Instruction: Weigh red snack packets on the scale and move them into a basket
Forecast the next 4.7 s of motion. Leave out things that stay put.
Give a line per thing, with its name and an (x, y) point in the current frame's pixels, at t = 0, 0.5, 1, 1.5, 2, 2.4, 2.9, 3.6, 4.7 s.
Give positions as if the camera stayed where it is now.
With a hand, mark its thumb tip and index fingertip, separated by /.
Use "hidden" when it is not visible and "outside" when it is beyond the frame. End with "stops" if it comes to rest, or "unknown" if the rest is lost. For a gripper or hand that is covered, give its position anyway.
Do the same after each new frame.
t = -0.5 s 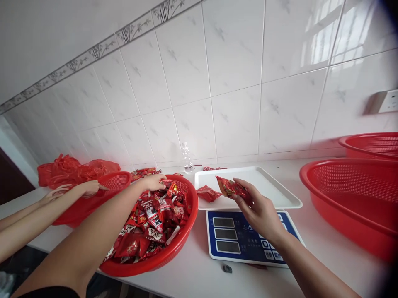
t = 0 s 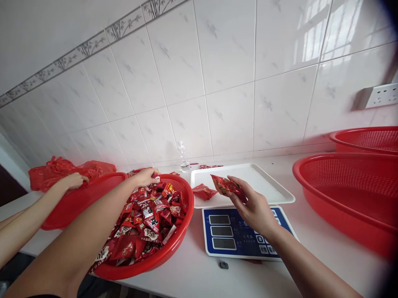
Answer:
red and gold snack packets: (225, 186) (235, 179) (235, 180) (228, 186) (224, 181) (227, 186) (211, 182) (211, 182) (204, 180)
plain red snack packet: (204, 192) (204, 192) (204, 192) (204, 192) (204, 192) (204, 192) (204, 192) (204, 192) (198, 184)
small red snack packet: (155, 176) (190, 172) (204, 182) (211, 181) (211, 181) (218, 180) (188, 172) hidden hidden
left hand: (162, 183)/(161, 177) (197, 171)/(194, 168) (208, 194)/(211, 182) (221, 193)/(214, 168) (218, 172)/(206, 162) (224, 185)/(223, 179) (190, 163)/(191, 165) (159, 199)/(157, 195) (202, 213)/(196, 191)
right hand: (232, 192)/(228, 179) (239, 185)/(238, 172) (242, 186)/(236, 174) (229, 195)/(225, 178) (235, 192)/(226, 175) (234, 192)/(225, 181) (237, 184)/(234, 173) (234, 187)/(229, 178) (201, 193)/(199, 176)

